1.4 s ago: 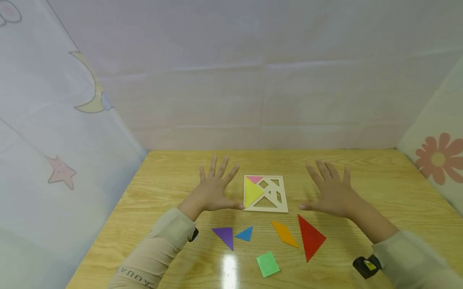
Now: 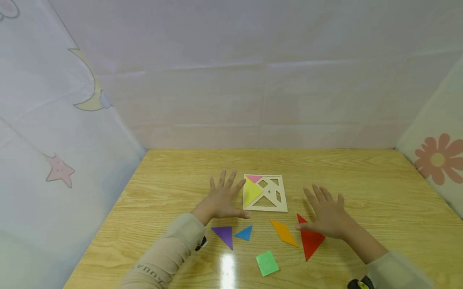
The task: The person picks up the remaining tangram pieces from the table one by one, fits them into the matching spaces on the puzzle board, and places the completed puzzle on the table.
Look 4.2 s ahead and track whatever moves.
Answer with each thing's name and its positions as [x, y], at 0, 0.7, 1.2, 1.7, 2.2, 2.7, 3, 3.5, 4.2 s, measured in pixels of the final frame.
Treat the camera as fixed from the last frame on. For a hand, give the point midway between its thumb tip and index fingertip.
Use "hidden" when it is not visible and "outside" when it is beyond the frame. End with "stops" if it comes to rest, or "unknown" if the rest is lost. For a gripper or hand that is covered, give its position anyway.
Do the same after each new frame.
large red triangle tangram piece: [310, 238] [310, 238] [310, 238] [310, 235] [313, 235] [315, 234] [316, 232] [316, 232] [315, 228]
left hand: [252, 197] [254, 202] [258, 207] [259, 208] [255, 202] stops
right hand: [306, 208] [306, 218] [305, 228] [309, 232] [316, 234] [321, 239] [323, 238] [322, 240] [321, 230]

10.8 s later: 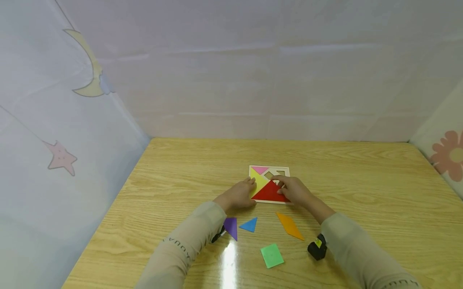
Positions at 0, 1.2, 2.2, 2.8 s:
right hand: [279, 185] [277, 189] [283, 197] [288, 206]

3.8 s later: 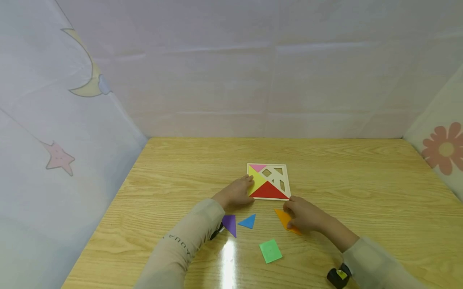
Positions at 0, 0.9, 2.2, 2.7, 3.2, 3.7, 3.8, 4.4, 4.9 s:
orange parallelogram tangram piece: [287, 221] [285, 220] [290, 216] [289, 210] [287, 204] [287, 197] [287, 196] [288, 191] [288, 188]
right hand: [291, 222] [291, 224] [295, 211] [293, 204] [295, 198] [294, 192] [294, 191] [295, 186] [295, 183]

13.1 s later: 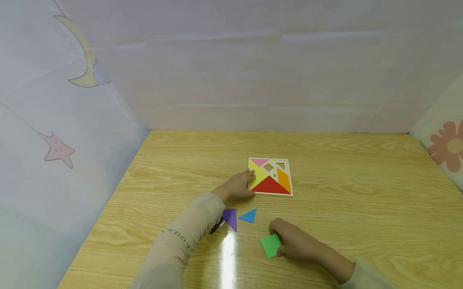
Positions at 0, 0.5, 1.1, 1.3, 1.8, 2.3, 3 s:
green square tangram piece: hidden [272, 240] [276, 228] [276, 222] [275, 210] [278, 196] [276, 181]

